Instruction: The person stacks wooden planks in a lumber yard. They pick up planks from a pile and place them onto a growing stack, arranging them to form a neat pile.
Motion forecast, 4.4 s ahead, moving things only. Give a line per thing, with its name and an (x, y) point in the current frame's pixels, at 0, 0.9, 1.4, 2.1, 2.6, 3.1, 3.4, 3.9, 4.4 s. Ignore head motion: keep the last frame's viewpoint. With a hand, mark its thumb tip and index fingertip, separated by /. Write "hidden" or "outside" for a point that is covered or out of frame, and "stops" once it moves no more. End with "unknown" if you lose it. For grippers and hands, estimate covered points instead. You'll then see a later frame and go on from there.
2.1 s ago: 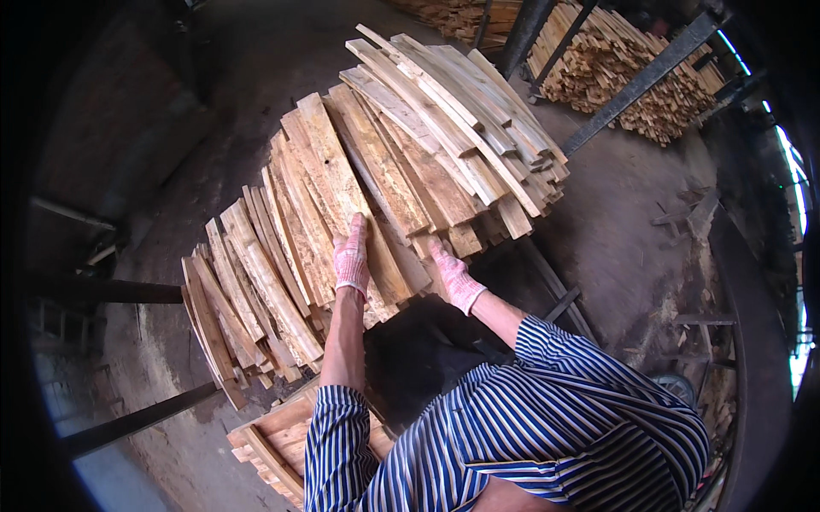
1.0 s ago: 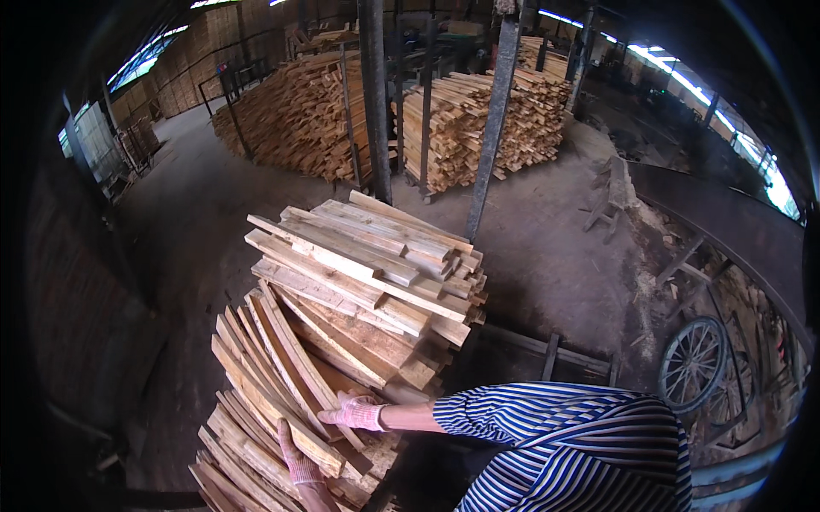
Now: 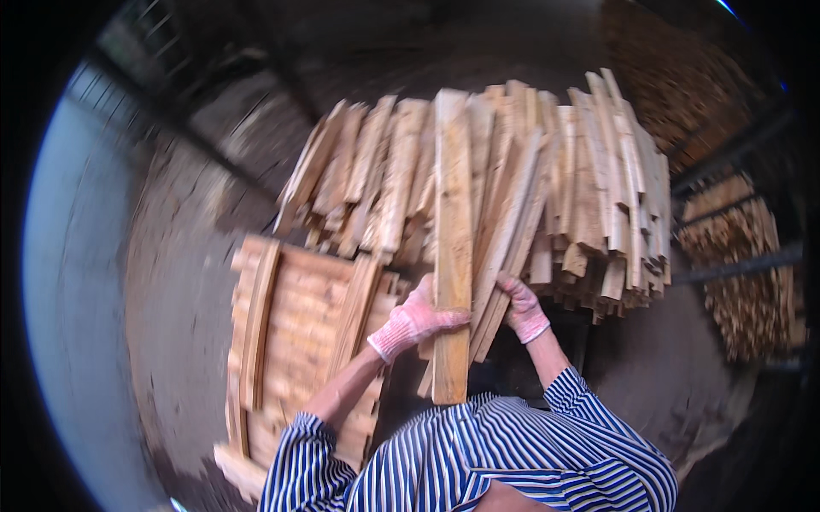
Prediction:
bundle of wooden planks: (471, 243) (211, 377) (195, 361) (283, 359) hidden hidden hidden hidden (271, 358)
bundle of rough wooden planks: hidden hidden hidden (500, 165) (500, 165) (509, 164) (521, 168) (507, 162) (494, 232)
left hand: (469, 318)/(450, 280) (257, 411)/(237, 394) (229, 390)/(216, 370) (253, 371)/(265, 335) (447, 228)/(468, 250) (467, 204)/(498, 221) (484, 169)/(507, 187) (469, 172)/(483, 182) (466, 287)/(480, 293)
right hand: (503, 281)/(490, 275) (242, 415)/(218, 379) (219, 387)/(206, 337) (410, 318)/(433, 292) (487, 226)/(534, 218) (533, 204)/(558, 203) (553, 211)/(555, 184) (521, 149)/(518, 164) (530, 232)/(510, 239)

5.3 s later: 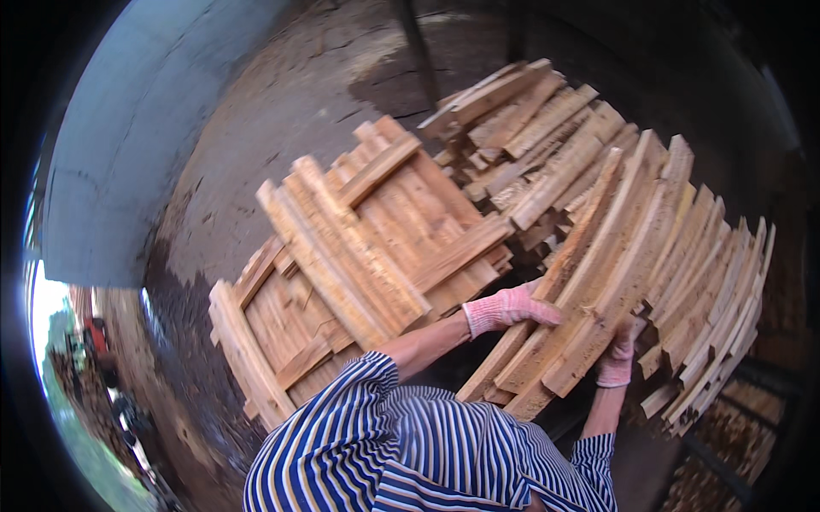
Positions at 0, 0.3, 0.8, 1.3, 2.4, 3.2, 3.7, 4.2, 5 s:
bundle of rough wooden planks: (589, 282) (480, 217) (138, 240) (233, 266) (302, 293) (305, 279) (311, 290) stops
thin yellowish plank: hidden hidden hidden (168, 253) (203, 338) (224, 336) (202, 345) (218, 381) (218, 381)
left hand: (555, 322)/(565, 291) (387, 379)/(376, 255) (178, 345)/(167, 311) (244, 333)/(228, 307) (244, 309)/(222, 289) (222, 328)/(217, 333) (189, 325)/(199, 322) (256, 305)/(252, 296) (244, 365)/(234, 367)
right hand: (623, 321)/(610, 295) (550, 340)/(537, 278) (206, 351)/(175, 258) (264, 331)/(261, 288) (288, 303)/(299, 257) (290, 311)/(287, 271) (367, 236)/(366, 205) (331, 262)/(322, 217) (262, 369)/(260, 341)

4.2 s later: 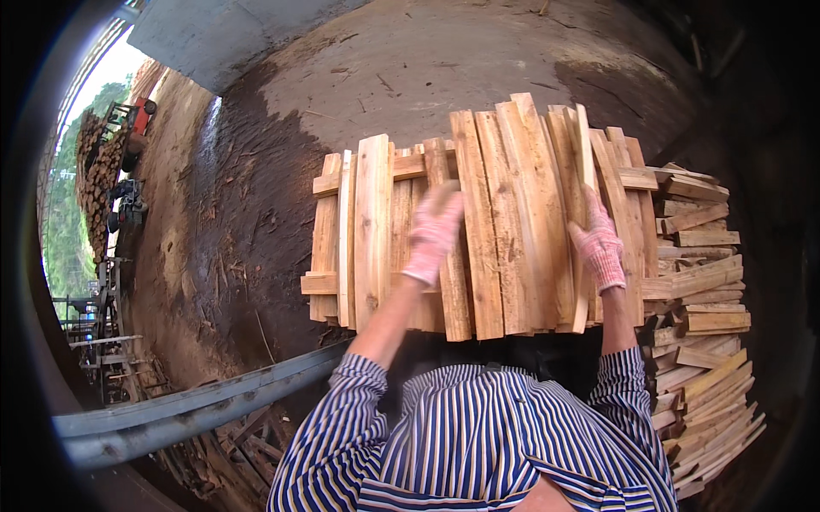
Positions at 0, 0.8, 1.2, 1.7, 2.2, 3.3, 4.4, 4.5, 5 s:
pale wooden plank: (346, 246) (339, 253) (320, 248) (324, 245) (319, 248) (321, 244) (312, 236) stops
pale wooden plank: (373, 230) (373, 230) (370, 236) (355, 240) (327, 246) (333, 238) stops
bark-edged brown plank: (448, 243) (448, 243) (448, 243) (448, 243) (448, 243) (351, 237) (352, 232) (352, 232) hidden
long tan plank: hidden hidden hidden hidden hidden hidden (476, 229) (455, 233) (371, 238)
left hand: (466, 201)/(456, 187) (347, 239)/(324, 231) (334, 241)/(310, 227) (336, 238)/(316, 225) (326, 224)/(318, 217) (327, 228)/(319, 214) (476, 209)/(481, 209) (451, 210)/(458, 210) (345, 216)/(364, 213)
right hand: (571, 224)/(589, 184) (379, 259)/(397, 229) (369, 247)/(398, 215) (354, 254)/(365, 229) (333, 241)/(345, 222) (338, 223)/(355, 202) (530, 209)/(552, 182) (542, 207)/(563, 182) (505, 194)/(538, 187)

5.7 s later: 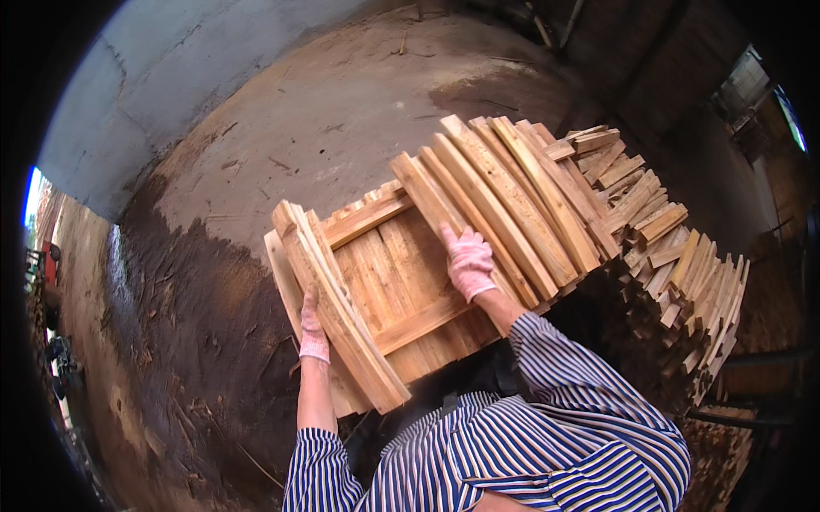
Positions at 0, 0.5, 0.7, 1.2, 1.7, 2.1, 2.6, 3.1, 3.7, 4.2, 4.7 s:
long tan plank: (340, 307) (343, 310) (346, 306) (347, 307) (349, 304) (351, 297) (380, 282) (362, 292) stops
tan wooden plank: (451, 233) (358, 284) (358, 284) (358, 284) (358, 284) hidden hidden hidden hidden hidden hidden
narrow wooden plank: hidden (463, 239) (467, 231) (432, 258) (436, 251) (391, 290) (428, 251) (402, 273) stops
light wooden plank: hidden hidden hidden hidden hidden (497, 222) (497, 222) (497, 221) (423, 268) stops
knotty yellowish plank: (512, 202) (512, 202) (512, 202) (512, 202) (512, 202) (512, 202) (512, 202) (512, 202) (512, 202) (487, 193) (436, 239)
left hand: (301, 296)/(315, 286) (308, 284)/(312, 276) (310, 283)/(317, 280) (309, 285)/(312, 281) (312, 282)/(319, 277) (315, 276)/(331, 273) (355, 257)/(365, 255) (338, 264)/(357, 264) stops
right hand: (452, 255)/(444, 225) (405, 260)/(414, 227) (474, 226)/(474, 203) (431, 243)/(434, 223) (428, 262)/(438, 224) (361, 289)/(376, 252) (407, 266)/(426, 240) (486, 214)/(488, 191) (464, 217)/(480, 195) (496, 232)/(499, 197) (441, 272)/(454, 241)

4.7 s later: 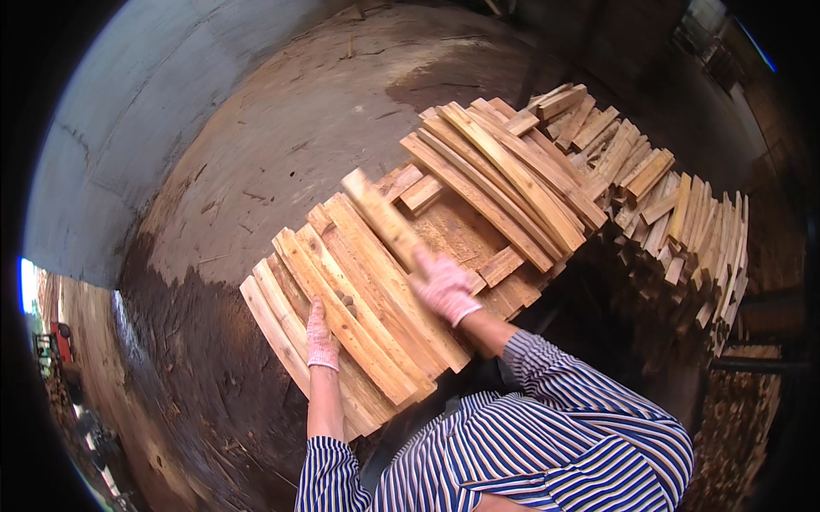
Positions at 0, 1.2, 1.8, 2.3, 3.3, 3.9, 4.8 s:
knotty yellowish plank: (404, 250) (414, 274) stops
brown wooden plank: hidden hidden (489, 188) (468, 198) (462, 230) (461, 236) (447, 258)
left hand: (314, 298)/(332, 295) (313, 300)/(328, 295) (311, 297)/(329, 295) (310, 304)/(328, 302) (319, 285)/(298, 283) (290, 331)/(300, 324) (277, 337)/(257, 340)
right hand: (416, 282)/(424, 247) (485, 208)/(486, 171) (501, 192)/(500, 172) (475, 218)/(476, 189) (486, 196)/(480, 165) (452, 222)/(465, 209) (489, 175)/(485, 157)

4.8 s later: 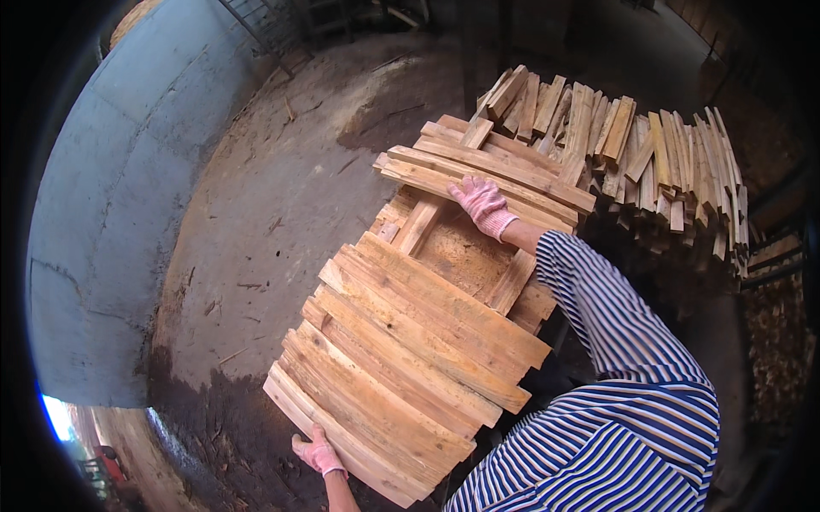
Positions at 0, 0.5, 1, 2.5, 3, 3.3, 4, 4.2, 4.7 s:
golden wooden plank: (468, 205) (469, 267) (475, 265) (475, 265) hidden hidden hidden hidden hidden
slim pale plank: (477, 189) (477, 189) (469, 229) (473, 271) (447, 305) (411, 321) (338, 355) (328, 351) (363, 293)
rough yellowish plank: (493, 179) (493, 179) (493, 179) (491, 187) (459, 274) (467, 263) stops
flat tan plank: (506, 169) (506, 169) (506, 169) (506, 169) (506, 169) (517, 188) hidden hidden hidden
left hand: (317, 425)/(299, 433) (435, 291)/(410, 272) (433, 284)/(409, 264) (516, 303)/(466, 280) (465, 360)/(441, 337) (432, 361)/(418, 351) (397, 359)/(395, 342) (342, 339)/(351, 322) (353, 314)/(367, 320)
right hand: (463, 204)/(452, 187) (440, 266)/(435, 240) (480, 231)/(475, 221) (513, 218)/(500, 184) (477, 299)/(466, 268) (490, 233)/(483, 198) (441, 357)/(409, 337) (426, 310)/(395, 288) (579, 258)/(584, 230)

